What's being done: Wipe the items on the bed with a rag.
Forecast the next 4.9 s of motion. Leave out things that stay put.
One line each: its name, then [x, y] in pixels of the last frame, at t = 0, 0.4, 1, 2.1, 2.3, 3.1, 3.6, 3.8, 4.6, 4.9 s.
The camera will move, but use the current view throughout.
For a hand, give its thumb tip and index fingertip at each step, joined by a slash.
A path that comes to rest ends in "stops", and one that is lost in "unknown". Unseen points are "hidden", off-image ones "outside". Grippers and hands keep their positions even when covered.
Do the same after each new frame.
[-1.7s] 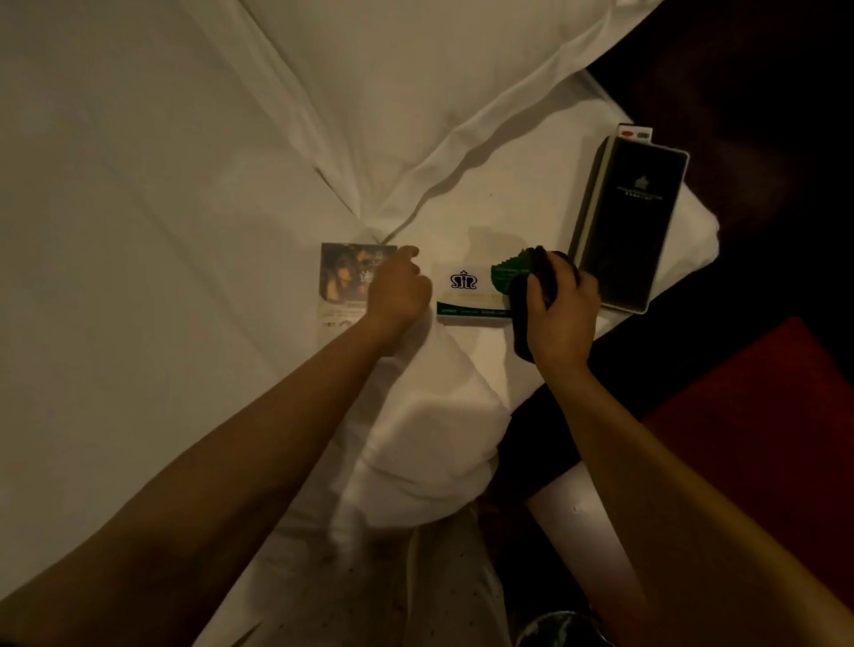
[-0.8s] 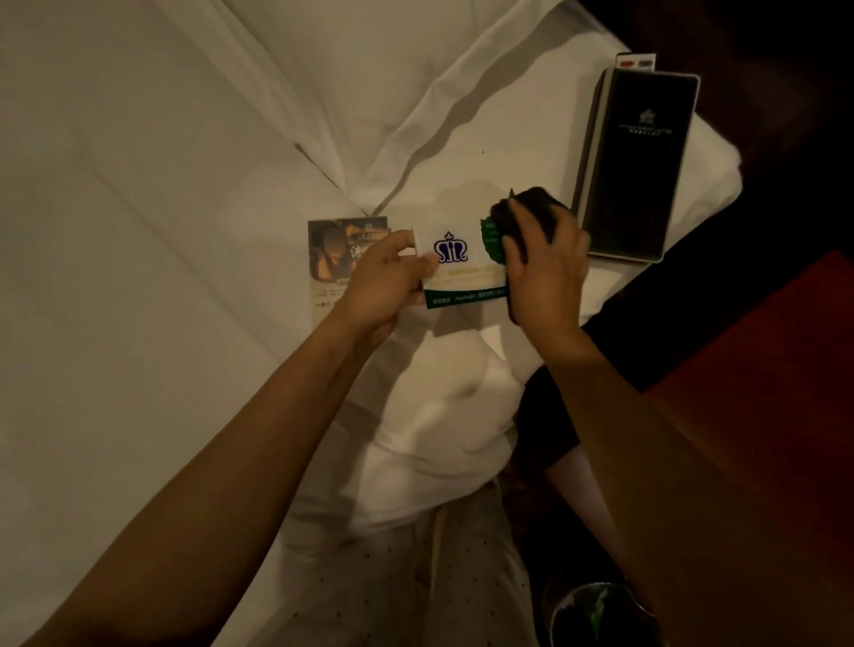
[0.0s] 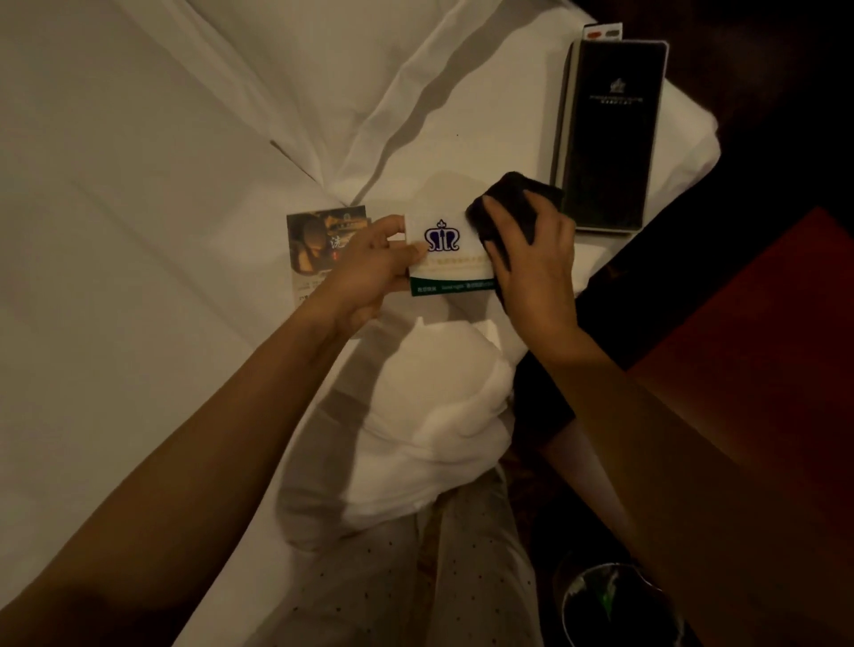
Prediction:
white sign with green leaf: [474, 253] [459, 267] [443, 255] stops
black leather folder: [610, 136] [610, 136] [612, 135] [611, 215] [618, 231] [757, 399] [793, 324] [791, 319] [800, 331] [827, 332]
dark rag: [511, 216] [570, 249] [658, 244] [648, 214] [659, 221] [824, 413] [782, 454] [765, 467] [798, 504] [783, 507]
left hand: [424, 250]/[432, 232] [421, 253]/[424, 247] [578, 188]/[539, 175] [583, 246]/[564, 240] [587, 238]/[564, 243] [766, 411]/[714, 379] [795, 343]/[749, 326] [791, 337]/[750, 314] [782, 327]/[746, 303] [721, 308]/[705, 277]
right hand: [493, 240]/[493, 199] [569, 243]/[571, 213] [668, 227]/[675, 201] [649, 187]/[659, 149] [652, 198]/[660, 160] outside [800, 458]/[819, 436] [743, 481]/[780, 457] [787, 470]/[827, 459] [772, 378]/[808, 354]

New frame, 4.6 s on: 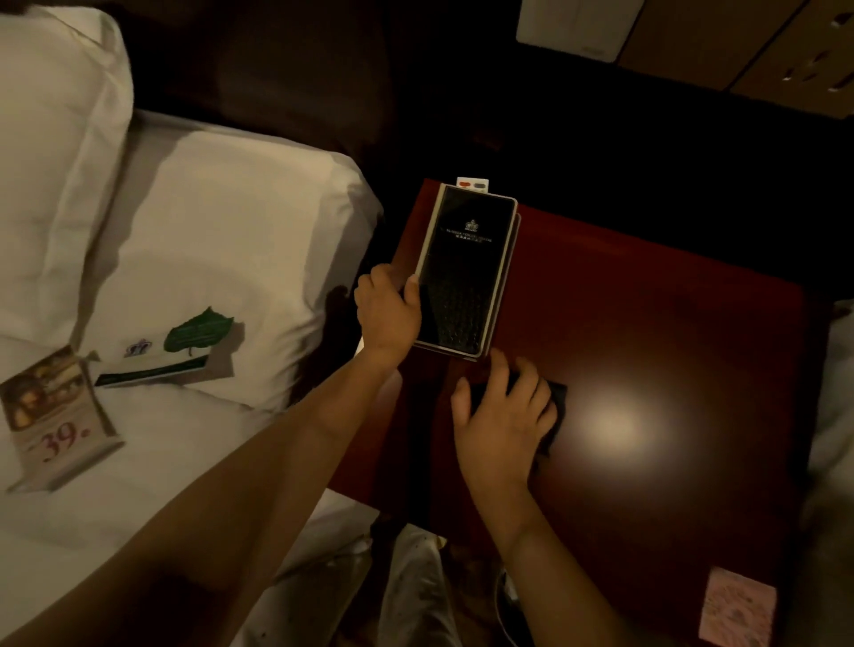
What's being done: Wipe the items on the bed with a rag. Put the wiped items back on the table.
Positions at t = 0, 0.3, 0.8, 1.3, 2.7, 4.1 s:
white sign with green leaf: [166, 350] [166, 350] [165, 349] [198, 346] [514, 275] [634, 240]
left hand: [410, 278]/[391, 272] [356, 287]/[343, 269] [188, 343]/[194, 340] [119, 354]/[117, 339] [450, 274]/[459, 248] [561, 241]/[554, 189]
right hand: [464, 386]/[496, 361] [407, 320]/[433, 288] [236, 342]/[255, 320] [208, 331]/[235, 322] [571, 296]/[610, 257] [657, 286]/[697, 270]

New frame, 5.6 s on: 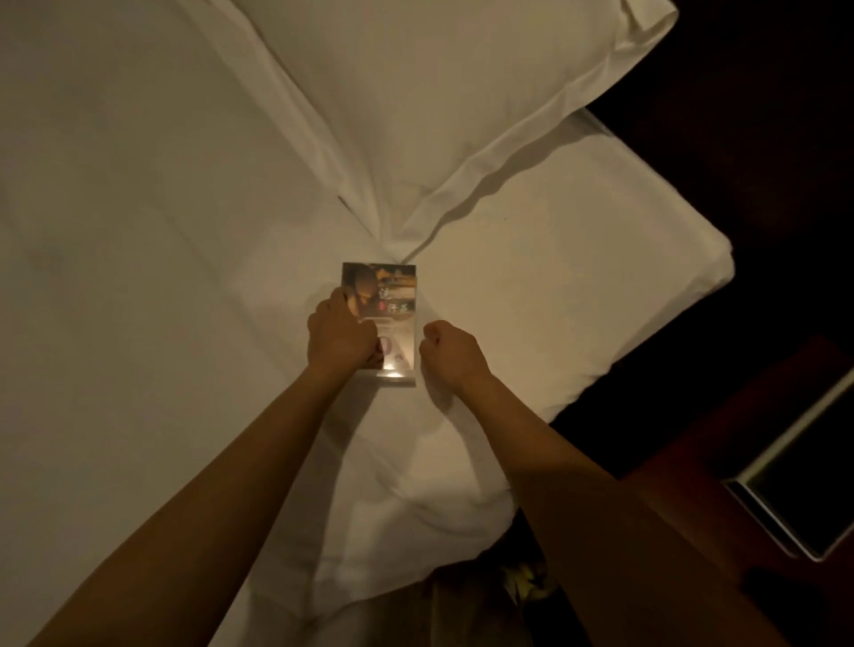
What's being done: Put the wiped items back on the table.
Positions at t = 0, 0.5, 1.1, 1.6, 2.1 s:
acrylic "39" promo sign: [380, 321] [434, 322] [751, 455] outside outside
left hand: [365, 324]/[355, 308] [419, 318]/[414, 307] [747, 471]/[754, 407] outside outside
right hand: [427, 338]/[427, 329] [457, 343]/[461, 327] [775, 505]/[794, 477] outside outside

